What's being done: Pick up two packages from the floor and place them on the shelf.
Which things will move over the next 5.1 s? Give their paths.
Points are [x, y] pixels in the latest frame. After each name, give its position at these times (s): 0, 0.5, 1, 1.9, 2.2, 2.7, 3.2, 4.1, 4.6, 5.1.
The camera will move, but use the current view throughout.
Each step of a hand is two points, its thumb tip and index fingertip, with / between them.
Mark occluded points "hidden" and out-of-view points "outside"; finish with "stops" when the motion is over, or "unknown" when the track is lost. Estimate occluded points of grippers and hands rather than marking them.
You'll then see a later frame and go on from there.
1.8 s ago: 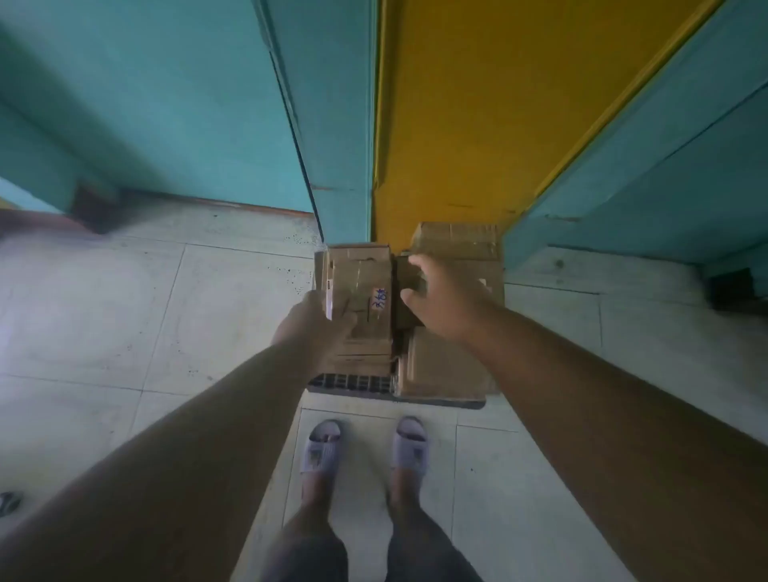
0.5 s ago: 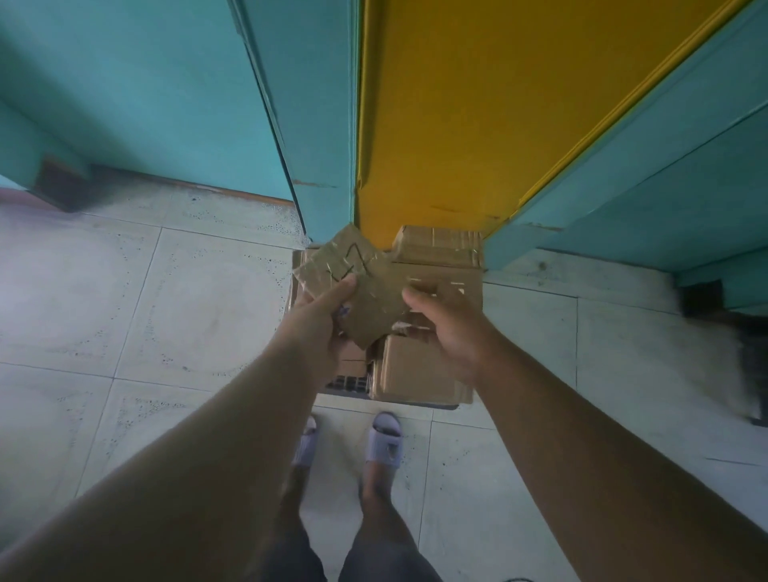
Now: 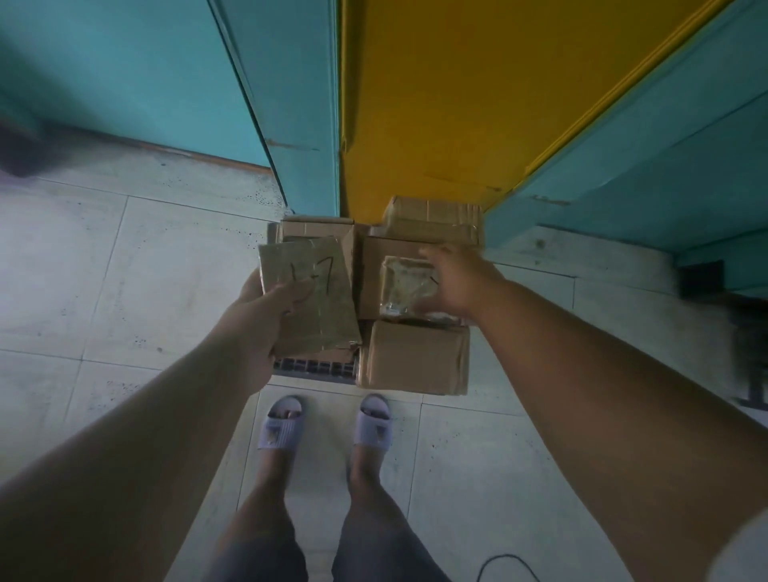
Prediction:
small taped brown box marked 1-7: [310, 295] [313, 297] [293, 264] outside outside hidden outside outside outside outside
small parcel with shiny taped white label: [410, 288] [416, 277] [560, 188] hidden hidden hidden hidden outside outside outside
left hand: [309, 286]/[300, 267] [313, 285]/[299, 265] [289, 255]/[278, 222] outside outside unknown
right hand: [413, 311]/[422, 249] [414, 282]/[439, 242] [628, 197]/[640, 128] unknown

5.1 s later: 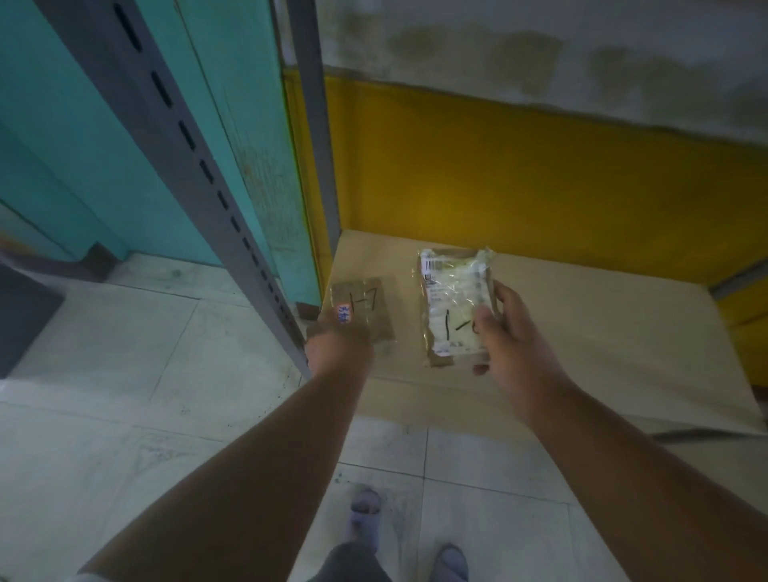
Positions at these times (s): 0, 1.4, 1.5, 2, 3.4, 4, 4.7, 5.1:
small taped brown box marked 1-7: [361, 310] [296, 431] [296, 431] [296, 431] hidden hidden hidden hidden
small parcel with shiny taped white label: [456, 305] hidden hidden outside hidden hidden hidden hidden

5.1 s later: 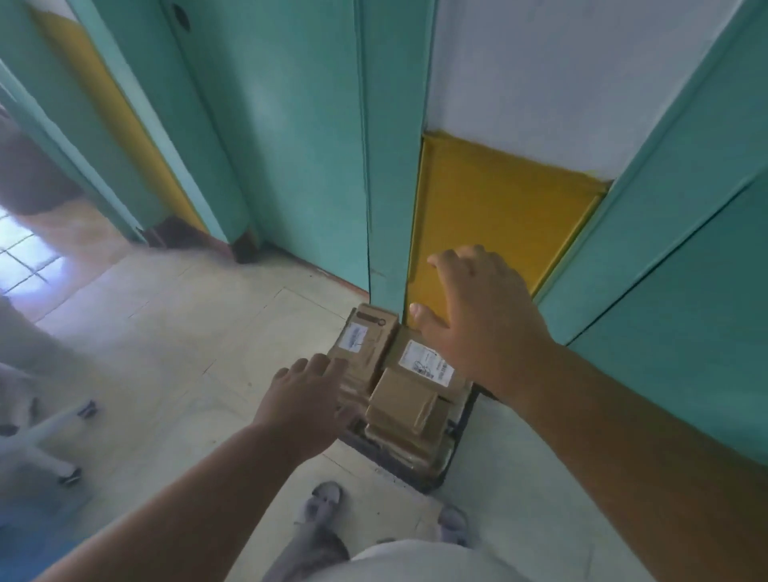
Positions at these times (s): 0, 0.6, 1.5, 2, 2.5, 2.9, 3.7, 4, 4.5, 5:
brown box with white label marked 1-6: [402, 402] [402, 402] [383, 373] [350, 361] [311, 344] [291, 317] [299, 321] [291, 315] [291, 288] [380, 331]
flat printed cardboard box marked 1-7: [361, 344] [361, 344] [361, 344] [361, 344] [361, 344] [361, 344] [365, 340] [366, 338] [369, 262] [471, 383]
left hand: [361, 400]/[351, 355] [363, 395]/[367, 372] [350, 348]/[356, 355] [319, 366]/[327, 356] [287, 350]/[294, 351] [265, 310]/[275, 318] [283, 319]/[285, 319] [276, 312]/[283, 315] [267, 281]/[274, 287] [341, 327]/[350, 328]
right hand: [413, 302]/[435, 262] [414, 379]/[434, 362] [402, 365]/[405, 350] [358, 318]/[365, 326] [347, 297]/[356, 303] [326, 313]/[349, 308] [338, 358]/[383, 362] [338, 356]/[380, 365] [334, 285]/[361, 284] [398, 409]/[449, 420]

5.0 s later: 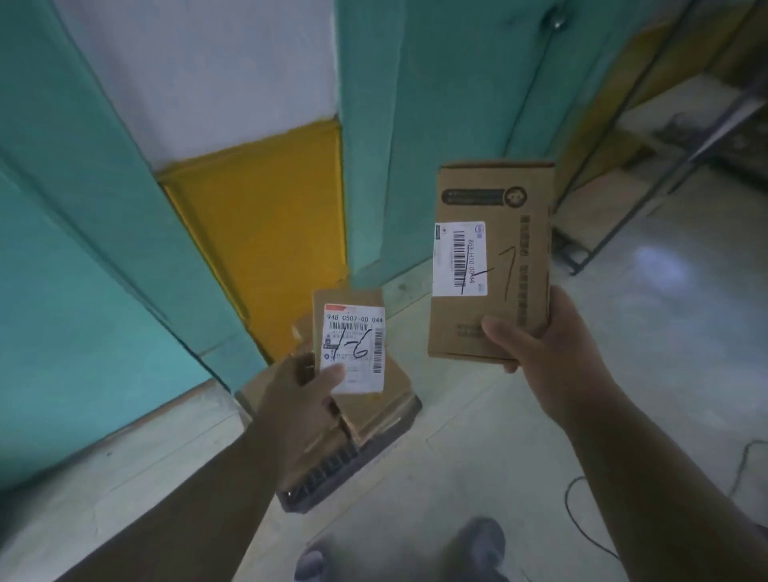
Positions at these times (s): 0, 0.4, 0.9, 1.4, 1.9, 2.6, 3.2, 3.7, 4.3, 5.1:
brown box with white label marked 1-6: [349, 341] [634, 258] outside outside outside outside outside outside outside hidden
flat printed cardboard box marked 1-7: [492, 260] outside outside outside outside outside outside outside outside outside
left hand: [341, 367]/[347, 358] [621, 282]/[625, 281] outside outside outside outside outside outside outside outside
right hand: [484, 323]/[503, 292] outside outside outside outside outside outside outside outside outside

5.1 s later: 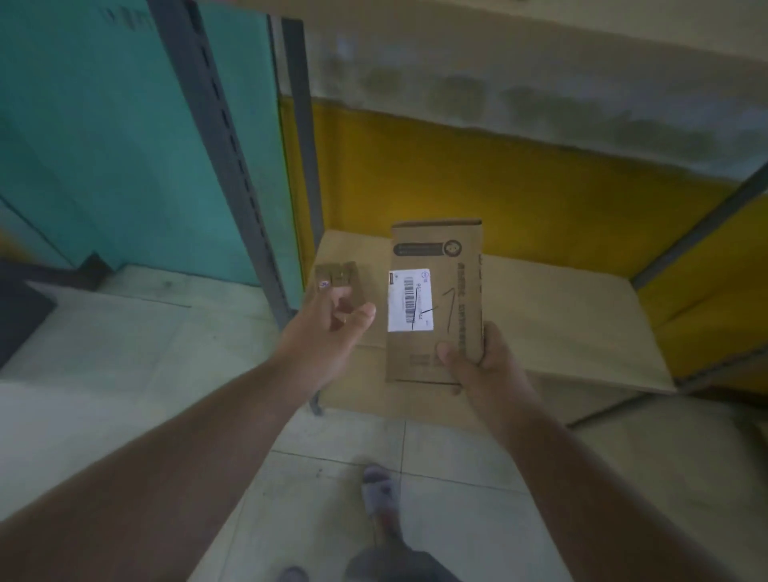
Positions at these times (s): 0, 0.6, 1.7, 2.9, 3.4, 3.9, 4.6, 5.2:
flat printed cardboard box marked 1-7: [434, 301] [397, 273] [46, 359] hidden hidden hidden hidden hidden
left hand: [372, 302]/[352, 286] [367, 345]/[345, 323] outside outside outside outside outside outside
right hand: [441, 347]/[454, 331] [402, 294]/[409, 297] outside outside outside outside outside outside

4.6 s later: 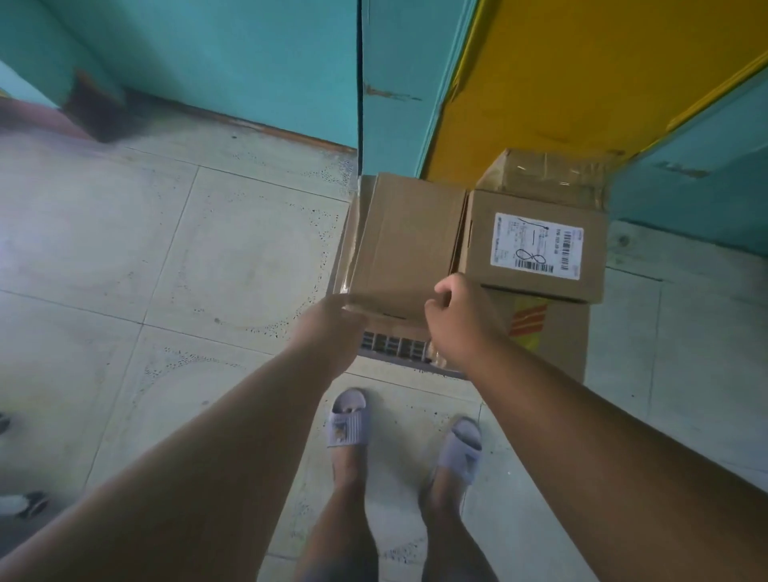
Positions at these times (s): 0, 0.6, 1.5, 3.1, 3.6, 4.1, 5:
flat cardboard box marked 1-8: [406, 248] [368, 273] [361, 287] [396, 228] [410, 237] [400, 242] [740, 329]
wider flat cardboard box marked 1-8: [534, 246] [534, 246] [534, 246] [536, 245] [530, 246] [551, 249] outside
left hand: [353, 313]/[359, 297] [319, 323]/[319, 270] [290, 337]/[276, 309] [364, 254]/[355, 246] [388, 270]/[375, 263] [369, 275]/[366, 269] [735, 437]/[760, 369]
right hand: [435, 298]/[436, 284] [388, 269]/[416, 252] [441, 255]/[448, 221] [542, 256]/[583, 259] [558, 263]/[606, 275] [614, 272]/[649, 265] unknown

